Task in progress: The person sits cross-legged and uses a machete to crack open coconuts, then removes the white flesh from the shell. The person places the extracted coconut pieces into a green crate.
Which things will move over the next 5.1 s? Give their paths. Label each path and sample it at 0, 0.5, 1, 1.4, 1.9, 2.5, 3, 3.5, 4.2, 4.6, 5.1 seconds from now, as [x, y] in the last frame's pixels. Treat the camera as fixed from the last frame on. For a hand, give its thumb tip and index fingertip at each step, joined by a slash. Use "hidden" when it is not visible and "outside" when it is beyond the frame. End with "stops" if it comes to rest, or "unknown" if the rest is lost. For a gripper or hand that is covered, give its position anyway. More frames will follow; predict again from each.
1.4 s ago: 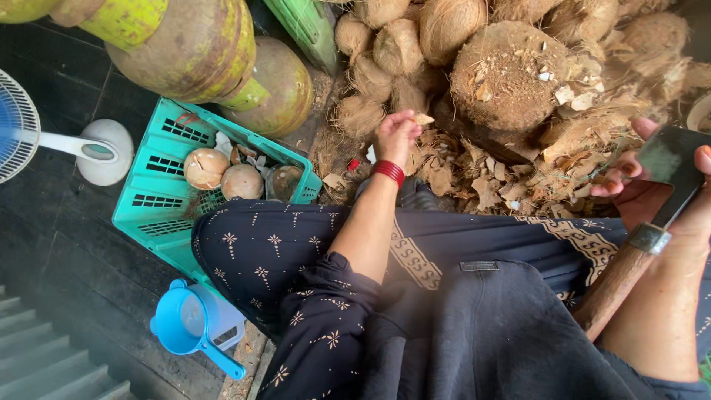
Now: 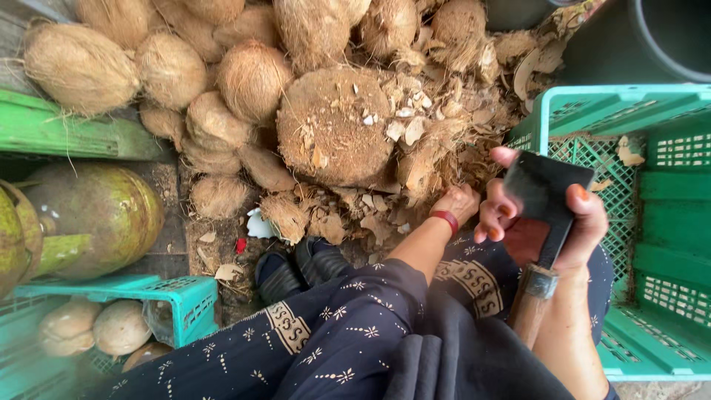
machete with wooden handle: [538, 278] [529, 239] [503, 212] [423, 220] [377, 146] [433, 127] [387, 161] [419, 133] [352, 161] [365, 150] [360, 143]
broken coconut shell with white flesh: [260, 224] [260, 224] [260, 224] [260, 224] [260, 224] [260, 224] [275, 205] [247, 131] [275, 127] [289, 127] [296, 126]
fibrous brown coconut husk piece: [284, 217] [284, 217] [284, 217] [284, 199] [206, 109] [390, 116] hidden hidden hidden hidden hidden
left hand: [470, 197]/[470, 188] [412, 188]/[420, 170] [183, 218]/[148, 211] [289, 188]/[271, 179] [254, 119]/[226, 103] [393, 151]/[397, 134] [309, 207]/[307, 208] [277, 150]/[270, 139] [321, 135]/[307, 142] [328, 145]/[311, 146] [334, 144]/[321, 154]
right hand: [585, 192]/[502, 161] [568, 160]/[504, 142] [516, 129]/[468, 120] [412, 216]/[387, 209] [359, 159]/[353, 159] [408, 143]/[404, 129] [373, 179]/[367, 173] [402, 151]/[404, 140] [339, 185]/[346, 169] [353, 174]/[353, 166] [348, 168]/[355, 163]

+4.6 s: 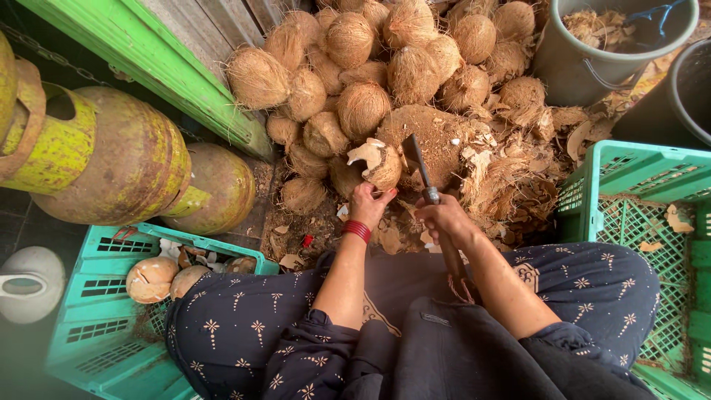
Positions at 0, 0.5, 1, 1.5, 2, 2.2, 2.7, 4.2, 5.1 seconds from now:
broken coconut shell with white flesh: [377, 163] [385, 161] [389, 163] [390, 164] [391, 161] [390, 163] [390, 162] [405, 162] [392, 164]
left hand: [395, 189]/[379, 188] [401, 189]/[389, 195] [404, 189]/[394, 195] [404, 189]/[396, 196] [401, 192]/[394, 196] [403, 192]/[395, 199] [398, 190]/[390, 192] [398, 199]/[401, 199] [399, 196]/[395, 199]
right hand: [417, 214]/[417, 208] [418, 203]/[425, 201] [419, 209]/[426, 205] [422, 210]/[429, 208] [423, 218]/[423, 206] [421, 216]/[423, 212] [417, 222]/[422, 218] [433, 226]/[426, 216] [426, 226]/[429, 220]

